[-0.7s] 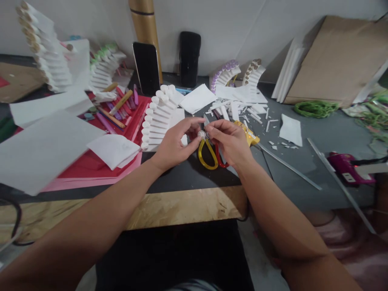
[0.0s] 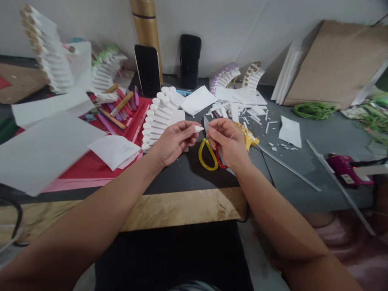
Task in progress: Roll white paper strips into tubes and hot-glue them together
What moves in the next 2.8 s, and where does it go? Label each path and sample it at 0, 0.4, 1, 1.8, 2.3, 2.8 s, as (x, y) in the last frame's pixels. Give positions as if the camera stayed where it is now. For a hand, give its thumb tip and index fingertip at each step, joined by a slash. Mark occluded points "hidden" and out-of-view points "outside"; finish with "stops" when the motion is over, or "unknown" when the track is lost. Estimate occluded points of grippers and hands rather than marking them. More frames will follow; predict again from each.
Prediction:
small rolled white paper tube: (198, 129) (198, 133) (205, 133) (216, 129) (215, 129) (201, 137)
left hand: (199, 127)/(199, 128) (203, 129)/(199, 136) (194, 124)/(203, 126) (200, 129)/(189, 137) (203, 128)/(193, 139) (203, 129)/(201, 134)
right hand: (210, 127)/(212, 130) (203, 131)/(204, 131) (211, 125)/(212, 130) (220, 123)/(222, 127) (219, 123)/(220, 127) (206, 130)/(206, 134)

